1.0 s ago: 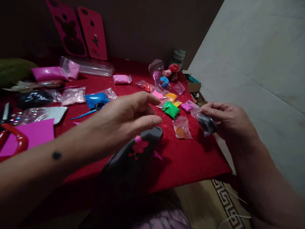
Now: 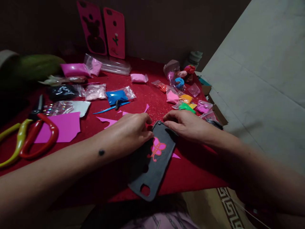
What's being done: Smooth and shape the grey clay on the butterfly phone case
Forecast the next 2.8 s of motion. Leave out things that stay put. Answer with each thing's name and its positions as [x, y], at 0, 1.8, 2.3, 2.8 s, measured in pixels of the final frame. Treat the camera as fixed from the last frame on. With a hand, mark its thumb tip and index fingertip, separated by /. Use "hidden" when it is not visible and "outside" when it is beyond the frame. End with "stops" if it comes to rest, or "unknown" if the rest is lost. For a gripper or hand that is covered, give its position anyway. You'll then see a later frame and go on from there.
grey phone case with pink butterfly: [153, 159] [156, 160] [159, 158] [170, 153]
thin pink sculpting tool: [146, 109] [148, 111] [136, 95] hidden
left hand: [152, 132]/[151, 127] [138, 115]/[141, 117] [151, 93]/[148, 100] unknown

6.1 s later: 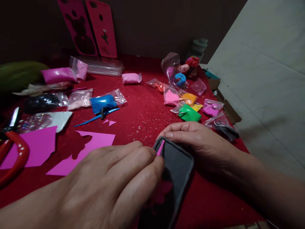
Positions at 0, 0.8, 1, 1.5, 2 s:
left hand: [138, 201]/[166, 166] [132, 207]/[161, 161] [132, 204]/[161, 163] [132, 196]/[159, 163] [134, 200]/[159, 165]

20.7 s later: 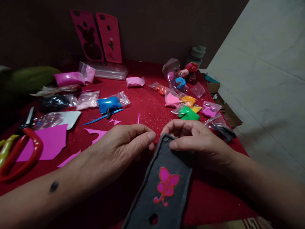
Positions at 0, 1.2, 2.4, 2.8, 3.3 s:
grey phone case with pink butterfly: [162, 188] [163, 199] [150, 164] [168, 146] [170, 147]
left hand: [156, 135]/[155, 146] [169, 158]/[165, 139] [168, 135]/[167, 130] [146, 150]/[168, 134] [145, 165]/[167, 155]
right hand: [167, 148]/[163, 138] [158, 155]/[161, 152] [170, 128]/[171, 128] [174, 123]/[177, 125] [173, 125]/[175, 128]

